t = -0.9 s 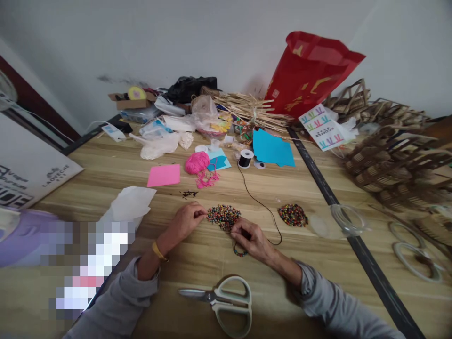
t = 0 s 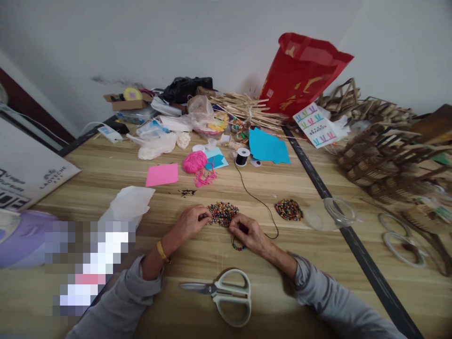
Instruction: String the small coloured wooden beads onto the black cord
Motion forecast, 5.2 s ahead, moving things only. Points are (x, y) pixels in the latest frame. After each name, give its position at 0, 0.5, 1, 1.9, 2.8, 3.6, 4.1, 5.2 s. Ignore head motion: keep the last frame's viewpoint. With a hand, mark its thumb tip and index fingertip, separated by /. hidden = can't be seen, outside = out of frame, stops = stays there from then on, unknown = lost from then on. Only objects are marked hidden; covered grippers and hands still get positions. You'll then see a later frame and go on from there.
left hand: (209, 218)/(211, 220) (212, 222)/(213, 223) (218, 222)/(219, 224) (224, 228)/(221, 226) (226, 234)/(223, 230) stops

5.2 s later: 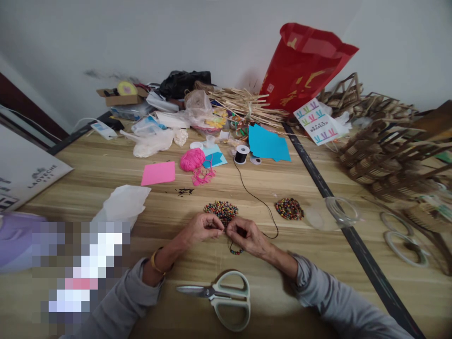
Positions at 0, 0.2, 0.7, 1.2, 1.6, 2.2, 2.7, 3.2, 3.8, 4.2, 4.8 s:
left hand: (224, 235)/(222, 231) (225, 236)/(222, 232) (224, 232)/(223, 229) (225, 233)/(223, 233) (225, 230)/(222, 234) (226, 234)/(225, 235) (224, 230)/(223, 236) (222, 225)/(221, 229) (224, 235)/(223, 230) stops

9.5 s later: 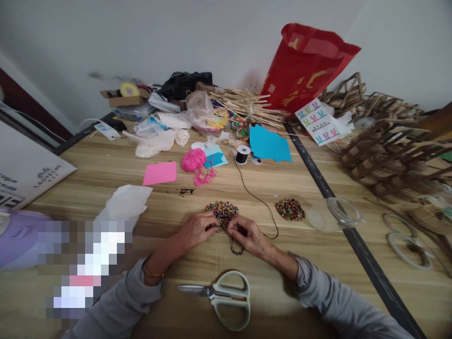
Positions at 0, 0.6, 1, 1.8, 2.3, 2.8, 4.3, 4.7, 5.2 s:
left hand: (216, 228)/(218, 230) (222, 228)/(219, 225) (224, 231)/(222, 227) stops

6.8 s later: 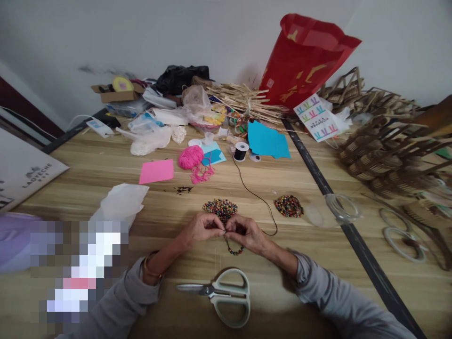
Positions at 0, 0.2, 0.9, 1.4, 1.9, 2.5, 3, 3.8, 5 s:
left hand: (225, 234)/(222, 231) (225, 234)/(223, 233) (224, 233)/(220, 233) (225, 233)/(223, 233) (225, 232)/(222, 232) (224, 230)/(224, 230) (222, 230)/(223, 232) (201, 210)/(204, 211) (211, 219)/(214, 221)

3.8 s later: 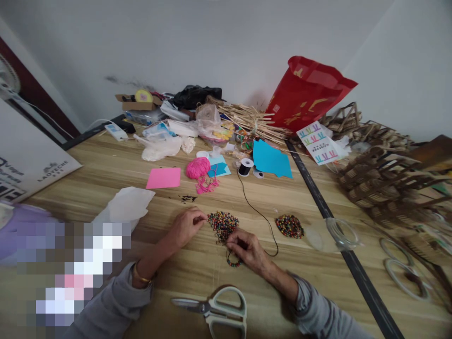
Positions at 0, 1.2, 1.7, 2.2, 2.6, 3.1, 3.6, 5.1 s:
left hand: (205, 221)/(207, 222) (213, 231)/(215, 233) (219, 235)/(219, 234) (224, 242)/(224, 239) (223, 242)/(224, 239) (228, 234)/(228, 232) (226, 234)/(225, 233) (223, 236)/(224, 233)
right hand: (227, 244)/(228, 248) (227, 243)/(227, 245) (228, 243)/(229, 247) (229, 240)/(231, 245) (229, 241)/(231, 245) (232, 236)/(234, 241) (248, 257)/(250, 262) (228, 237)/(229, 240)

